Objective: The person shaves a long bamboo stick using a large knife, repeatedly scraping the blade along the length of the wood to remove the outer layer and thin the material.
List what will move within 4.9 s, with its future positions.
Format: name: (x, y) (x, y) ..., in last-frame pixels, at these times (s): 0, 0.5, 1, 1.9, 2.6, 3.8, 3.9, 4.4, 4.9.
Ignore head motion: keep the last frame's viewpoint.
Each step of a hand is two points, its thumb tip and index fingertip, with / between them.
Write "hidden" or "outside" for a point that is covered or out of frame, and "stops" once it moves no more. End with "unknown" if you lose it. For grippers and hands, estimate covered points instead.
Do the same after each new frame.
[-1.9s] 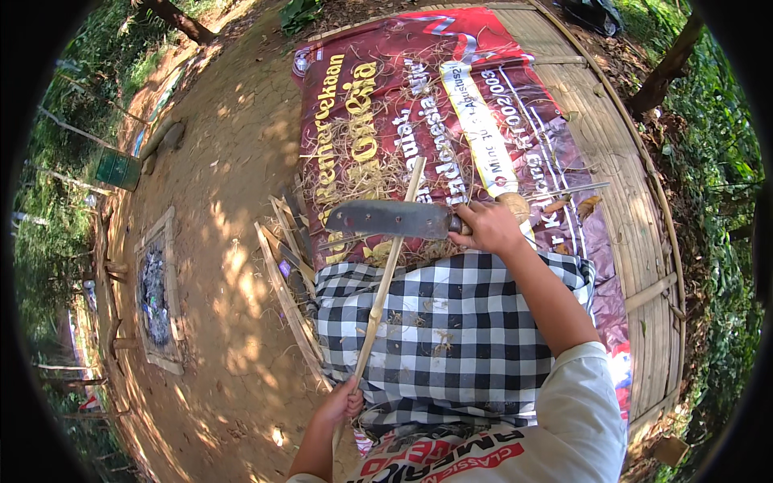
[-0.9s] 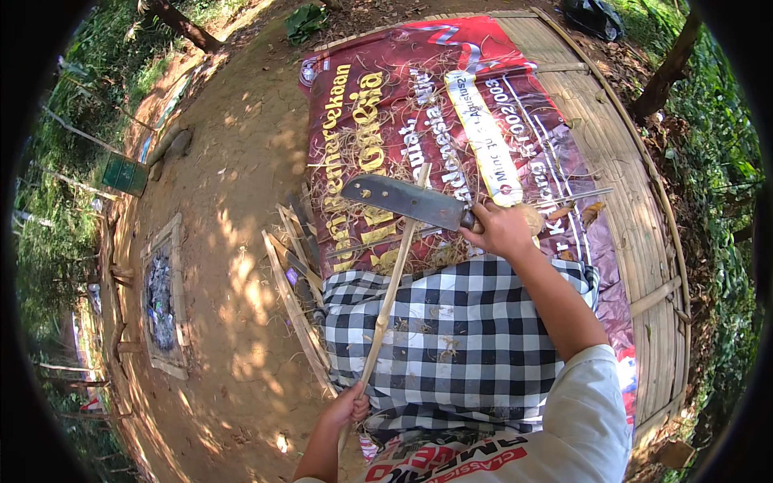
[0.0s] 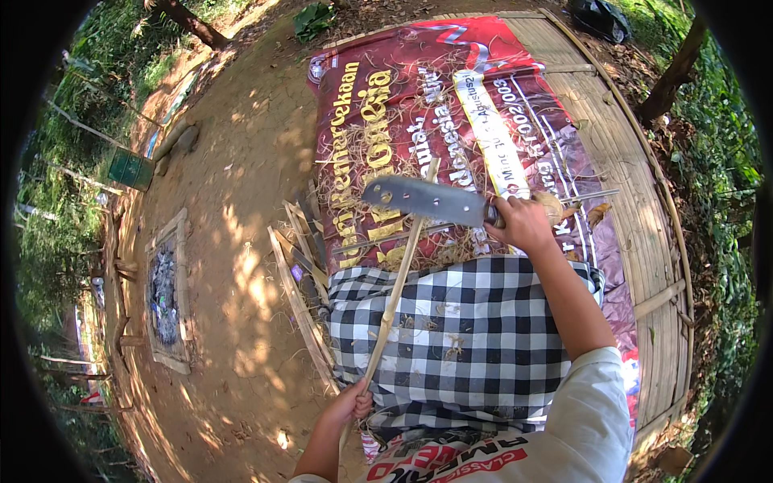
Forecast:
large knife with wooden handle: (452, 205) (453, 199) (460, 195) (458, 169) (420, 251) (428, 214) (414, 257) stops
right hand: (481, 231)/(497, 210) (482, 222)/(500, 207) (480, 222)/(505, 213) (486, 223)/(496, 201) (455, 268)/(462, 238) (466, 248)/(477, 220) (453, 272)/(460, 242) (463, 261)/(469, 234) (455, 273)/(461, 244)

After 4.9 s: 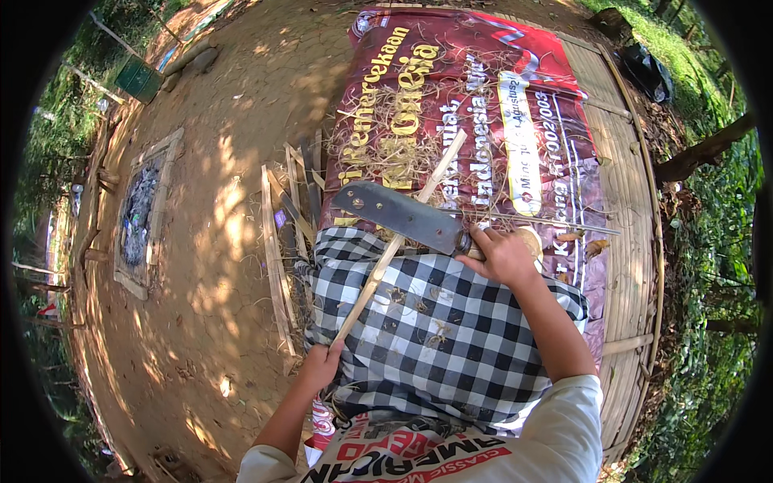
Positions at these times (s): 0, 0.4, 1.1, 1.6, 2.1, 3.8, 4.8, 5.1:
large knife with wooden handle: (426, 226) (450, 197) (426, 229) (459, 197) (502, 173) (454, 220) (465, 206) (447, 223)
long bamboo stick: (383, 262) (386, 257) (377, 264) (382, 258) (392, 256) (405, 260) stops
right hand: (460, 259)/(474, 232) (475, 235)/(492, 213) (462, 250)/(475, 223) (484, 230)/(502, 212) (524, 218)/(543, 205) (496, 244)/(511, 217) (490, 242)/(508, 217) (489, 244)/(510, 223)

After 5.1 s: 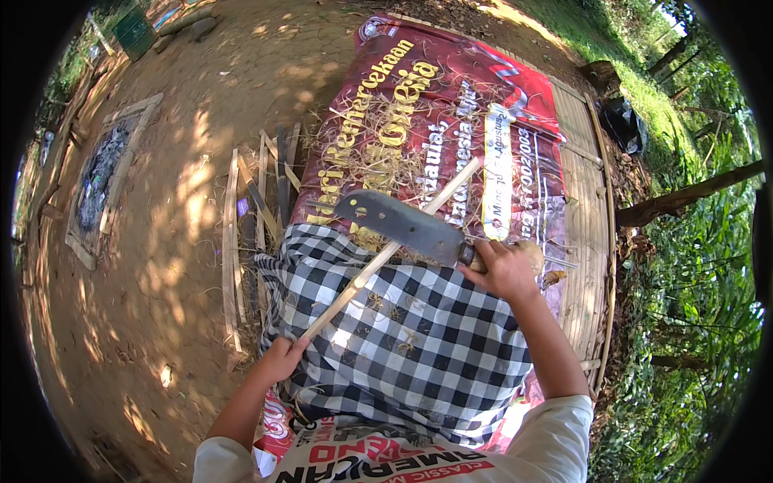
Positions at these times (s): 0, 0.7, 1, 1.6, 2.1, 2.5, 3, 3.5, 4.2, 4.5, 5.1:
large knife with wooden handle: (429, 237) (431, 240) (430, 240) (488, 206) (539, 233) (470, 271) (514, 309) (529, 326) (548, 337) (551, 333) (536, 306)
long bamboo stick: (373, 266) (377, 266) (381, 266) (376, 267) (363, 253) (423, 311) (454, 349) (458, 360) (466, 365) (468, 356) (459, 310)
left hand: (307, 337)/(296, 360) (308, 338)/(296, 361) (308, 337)/(295, 361) (301, 335)/(290, 359) (296, 329)/(285, 356) (334, 353)/(320, 364) (379, 374)/(361, 371) outside outside/(403, 482) (343, 384)/(340, 364) (357, 371)/(344, 370)
right hand: (466, 262)/(487, 245) (468, 265)/(488, 246) (455, 277)/(478, 258) (500, 241)/(519, 238) (538, 279)/(541, 283) (448, 335)/(463, 319) (474, 360)/(488, 349) (487, 363)/(496, 357) (507, 363)/(514, 360) (516, 357)/(520, 349) (487, 370)/(507, 353)

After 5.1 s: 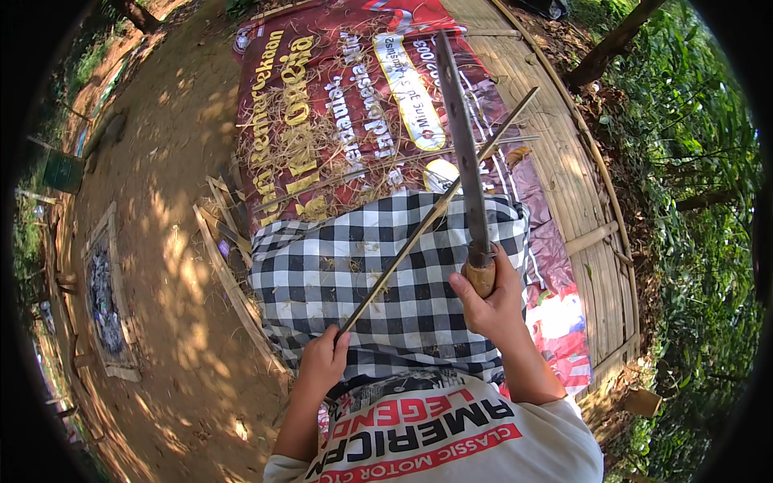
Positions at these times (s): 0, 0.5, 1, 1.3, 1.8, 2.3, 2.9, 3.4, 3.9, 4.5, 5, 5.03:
large knife with wooden handle: (471, 187) (410, 236) (412, 248) (411, 231) (384, 254) (373, 241) (322, 282) (315, 285) (319, 264) (340, 227) (338, 255) (336, 255)
long bamboo stick: (418, 232) (416, 210) (420, 216) (410, 197) (379, 210) (375, 212) (317, 236) (325, 232) (329, 225) (308, 198) (300, 224) (300, 219)
left hand: (347, 334)/(338, 339) (346, 331)/(338, 339) (351, 333)/(345, 334) (345, 334)/(339, 338) (323, 345)/(319, 347) (324, 348)/(321, 349) (306, 350)/(309, 361) (308, 338)/(310, 359) (305, 338)/(306, 360) (293, 345)/(274, 362) (286, 369)/(270, 379) (288, 371)/(272, 380)
right hand: (450, 278)/(469, 251) (446, 291)/(466, 253) (454, 291)/(471, 259) (450, 280)/(464, 245) (439, 262)/(446, 225) (421, 264)/(426, 229) (363, 291)/(365, 267) (352, 290)/(362, 263) (353, 280)/(367, 255) (376, 258)/(394, 231) (375, 284)/(389, 255) (373, 285)/(387, 256)

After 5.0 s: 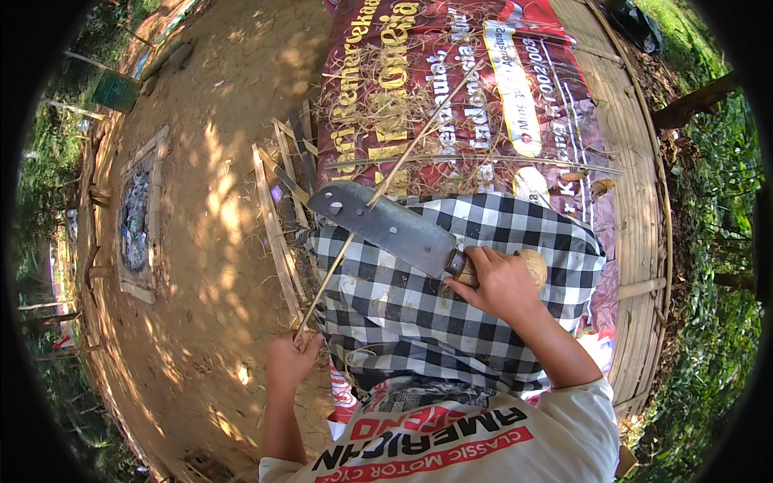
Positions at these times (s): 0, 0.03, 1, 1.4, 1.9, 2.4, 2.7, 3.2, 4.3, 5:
large knife with wooden handle: (420, 243) (418, 241) (420, 241) (399, 238) (410, 244) (411, 215) (389, 263) (394, 263) (398, 239) (427, 193)
long bamboo stick: (377, 196) (378, 190) (402, 212) (341, 177) (393, 195) (411, 189) (405, 204) (405, 204) (411, 190) (401, 208)
left hand: (326, 343)/(306, 349) (328, 344)/(308, 350) (330, 347)/(319, 343) (301, 340)/(295, 342) (344, 321)/(344, 332) (355, 317)/(354, 328) (355, 317)/(354, 328) (357, 312)/(355, 326) (353, 303)/(352, 329) (354, 298)/(354, 322)
right hand: (452, 282)/(474, 256) (449, 282)/(471, 256) (449, 279)/(470, 254) (432, 275)/(453, 249) (440, 281)/(465, 260) (433, 256)/(456, 234) (428, 278)/(445, 250) (435, 269)/(453, 243) (423, 287)/(442, 257) (447, 230)/(473, 211)

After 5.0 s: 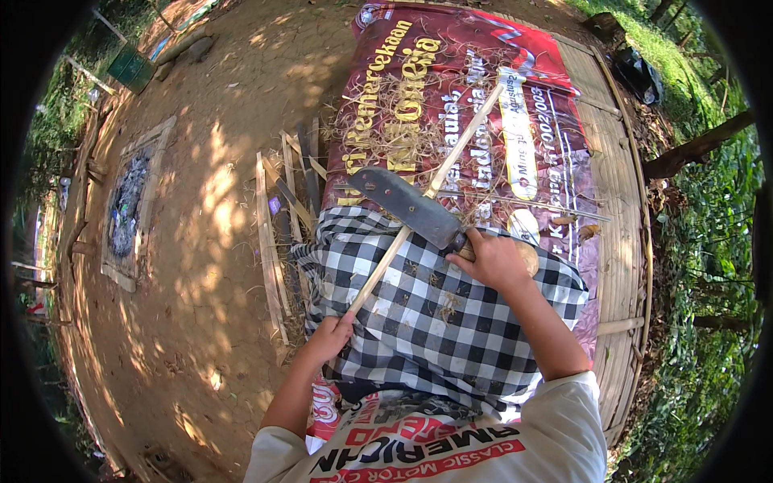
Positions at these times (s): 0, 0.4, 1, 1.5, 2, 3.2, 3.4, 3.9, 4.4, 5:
large knife with wooden handle: (434, 222) (424, 215) (436, 211) (416, 239) (440, 208) (503, 265) (522, 277) (564, 275) (621, 275) (640, 250)
long bamboo stick: (405, 234) (403, 236) (413, 232) (425, 213) (416, 222) (355, 142) (318, 149) (334, 256) (420, 327) (462, 317)
left hand: (350, 314)/(346, 337) (348, 317)/(345, 340) (356, 311)/(349, 337) (353, 312)/(348, 336) (354, 314)/(349, 339) (367, 166)/(403, 187) (356, 184)/(395, 193) (369, 261)/(384, 251) (409, 329)/(425, 324) (385, 335)/(374, 327)
right hand: (449, 258)/(473, 243) (441, 252)/(462, 236) (452, 247)/(474, 230) (441, 271)/(462, 250) (468, 248)/(482, 227) (474, 337)/(485, 328) (493, 334)/(500, 323) (527, 324)/(537, 315) (578, 315)/(589, 302) (608, 279)/(614, 269)

